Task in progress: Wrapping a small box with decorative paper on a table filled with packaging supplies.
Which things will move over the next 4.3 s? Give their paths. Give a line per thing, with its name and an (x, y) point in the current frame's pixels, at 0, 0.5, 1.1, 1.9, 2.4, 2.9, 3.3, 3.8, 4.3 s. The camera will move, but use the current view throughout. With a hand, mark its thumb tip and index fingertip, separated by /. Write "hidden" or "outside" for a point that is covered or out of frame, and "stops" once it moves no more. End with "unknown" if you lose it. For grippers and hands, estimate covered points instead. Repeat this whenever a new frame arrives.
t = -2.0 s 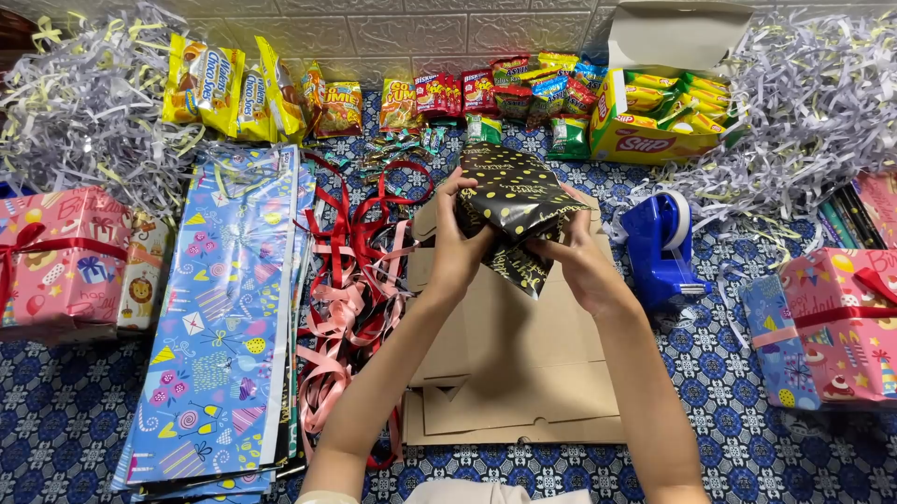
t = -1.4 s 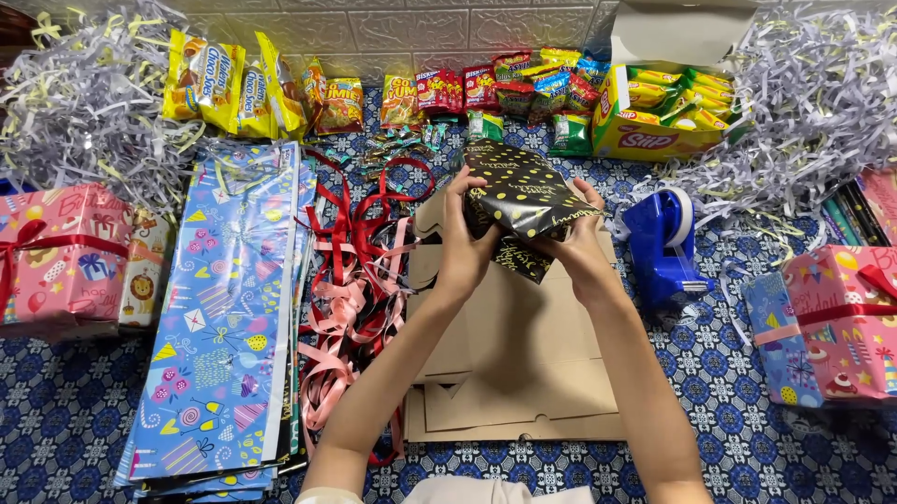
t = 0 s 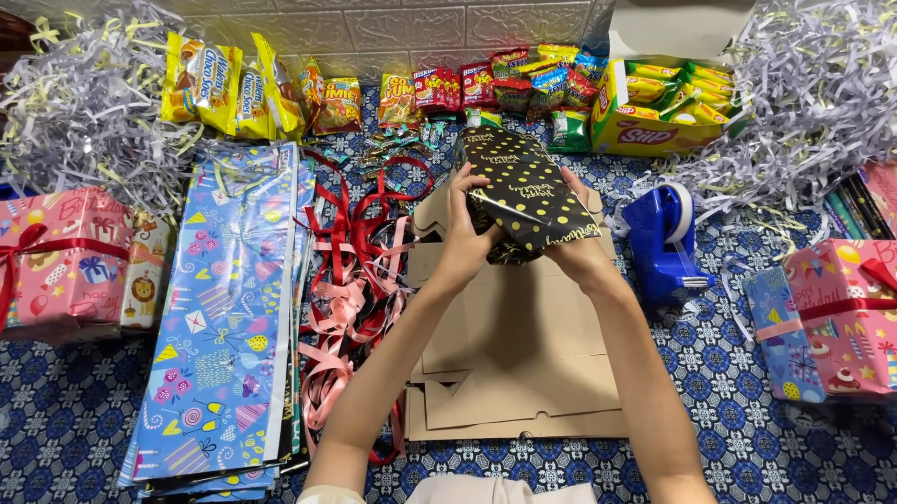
left hand: (511, 221)/(489, 184) (491, 227)/(482, 176) (500, 223)/(490, 212) (484, 323)/(479, 309) (504, 328)/(500, 312) (499, 319)/(491, 306) (488, 309)/(472, 283) (479, 297)/(468, 277) (473, 294)/(464, 272)
right hand: (526, 245)/(564, 174) (531, 300)/(538, 259) (545, 259)/(543, 270) (534, 306)/(537, 295) (540, 313)/(538, 313) (545, 315)/(541, 307) (548, 314)/(542, 293) (548, 314)/(543, 290) (547, 314)/(543, 283)

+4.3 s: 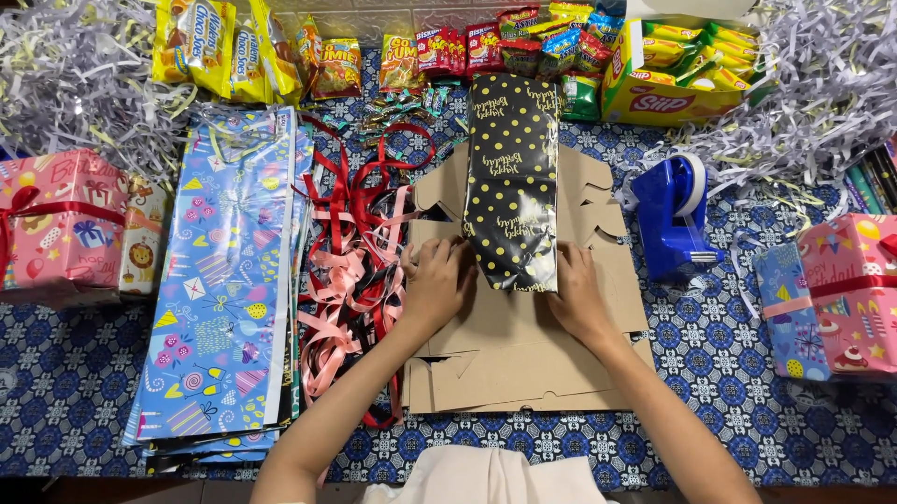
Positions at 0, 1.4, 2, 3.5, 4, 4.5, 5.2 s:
left hand: (473, 268)/(466, 245) (491, 254)/(516, 225) (489, 264)/(516, 228) (498, 244)/(520, 236) (501, 249)/(519, 238) (500, 255)/(519, 234) (500, 242)/(515, 234)
right hand: (549, 290)/(546, 257) (543, 225)/(529, 211) (525, 222)/(524, 204) (535, 253)/(532, 240) (534, 232)/(533, 239) (541, 232)/(528, 235) (536, 248)/(525, 242)

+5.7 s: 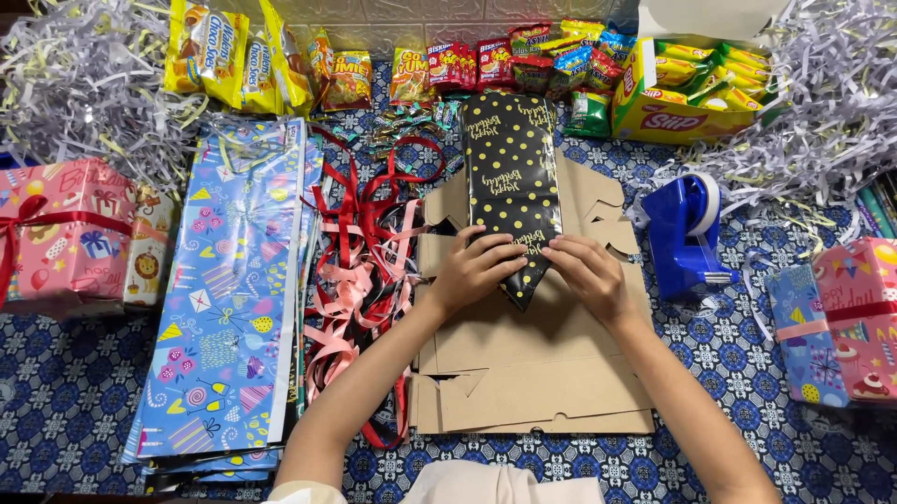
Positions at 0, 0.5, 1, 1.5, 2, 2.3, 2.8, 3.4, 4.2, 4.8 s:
box in black gold-dotted birthday paper: (512, 188) (516, 184) (519, 182) (523, 178) (522, 183) (528, 182) (529, 180) (528, 181) (524, 176) (527, 172)
left hand: (513, 264)/(527, 261) (511, 268)/(525, 263) (511, 264)/(530, 256) (496, 252)/(523, 231) (482, 254)/(503, 238) (510, 259)/(511, 245) (502, 250)/(503, 250) (508, 251)/(515, 247) (486, 231)/(506, 210) (513, 252)/(503, 196)
right hand: (550, 255)/(542, 251) (542, 269)/(535, 274) (520, 297)/(499, 297) (529, 278)/(508, 267) (543, 271)/(522, 267) (571, 259)/(548, 259) (561, 266)/(539, 267) (553, 274)/(531, 270) (531, 276)/(513, 267) (538, 277)/(516, 258)

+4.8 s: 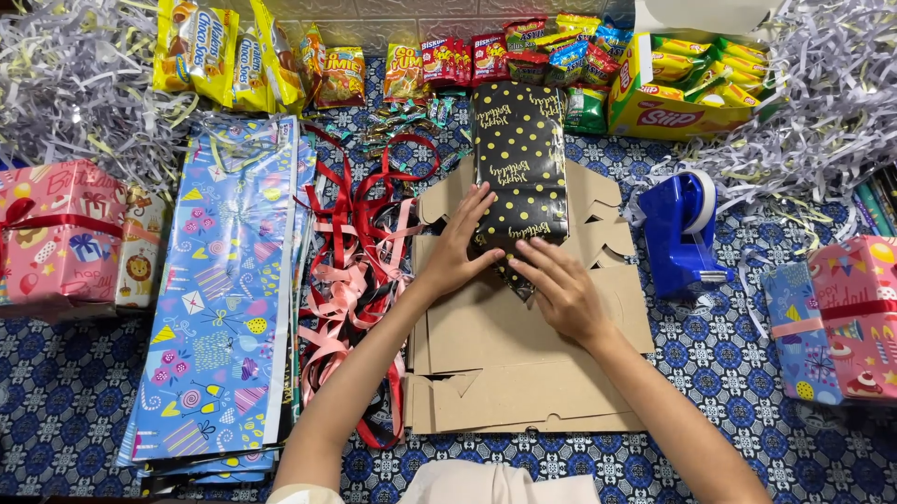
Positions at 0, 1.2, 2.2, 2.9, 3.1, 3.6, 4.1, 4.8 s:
left hand: (507, 251)/(497, 195) (508, 247)/(475, 184) (506, 256)/(517, 226) (484, 250)/(519, 230) (485, 256)/(520, 230) (468, 242)/(509, 203) (500, 256)/(473, 185) (502, 240)/(471, 179)
right hand: (532, 277)/(510, 259) (520, 258)/(566, 197) (500, 304)/(512, 269) (525, 294)/(524, 276) (523, 298)/(530, 294) (542, 284)/(555, 277) (505, 249)/(564, 184) (529, 245)/(571, 191)

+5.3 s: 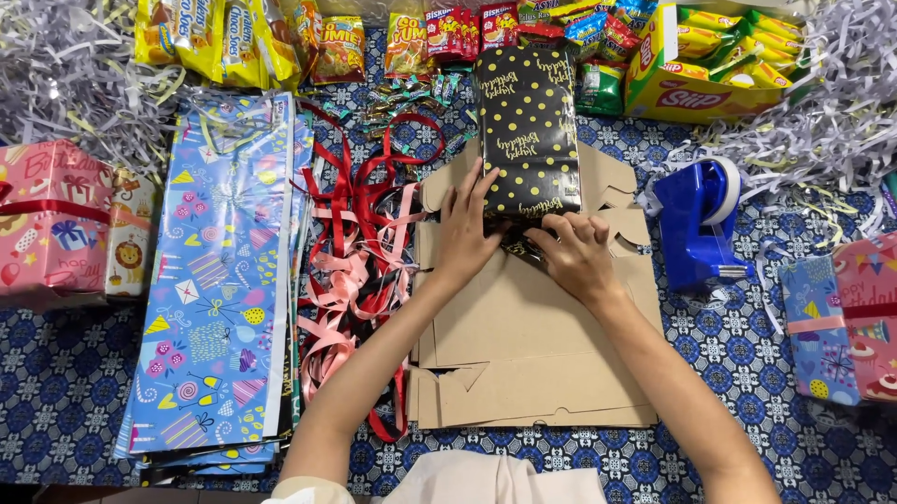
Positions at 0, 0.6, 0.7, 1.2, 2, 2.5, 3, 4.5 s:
box in black gold-dotted birthday paper: (530, 140) (529, 138) (528, 139) (535, 137) (534, 139) (535, 140) (541, 141) (535, 166)
left hand: (509, 224)/(496, 169) (518, 230)/(498, 194) (517, 226)/(497, 192) (521, 227)/(508, 193) (520, 227)/(508, 190) (520, 228)/(510, 191) (520, 228)/(519, 192) (527, 245)/(523, 218)
right hand: (534, 237)/(533, 236) (528, 219)/(548, 210) (526, 219)/(544, 204) (524, 217)/(543, 188) (535, 263)/(540, 266) (537, 264)/(546, 272) (531, 245)/(536, 250) (528, 256)/(540, 219)

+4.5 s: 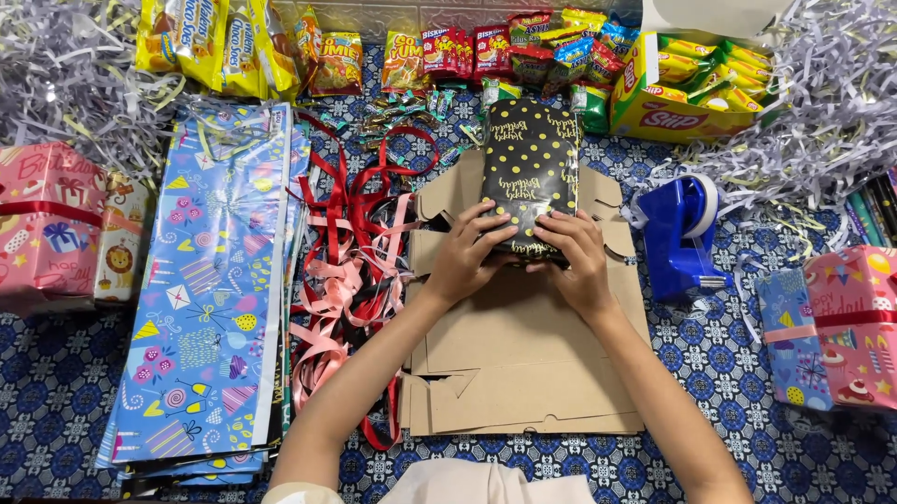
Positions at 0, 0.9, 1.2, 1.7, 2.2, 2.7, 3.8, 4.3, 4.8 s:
box in black gold-dotted birthday paper: (530, 179) (534, 185) (536, 194) (532, 199) (531, 190) stops
left hand: (521, 255)/(518, 228) (533, 271)/(544, 266) (525, 270)/(540, 263) (519, 271)/(538, 266) (519, 259)/(547, 253) (525, 270)/(550, 252) (531, 261)/(548, 253) stops
right hand: (523, 265)/(535, 230) (546, 242)/(555, 234) (548, 247)/(560, 238) (547, 252)/(546, 242) (576, 245)/(548, 242) (591, 246)/(571, 213) (713, 267)/(715, 272) (724, 291)/(721, 291) (712, 294)/(708, 298)

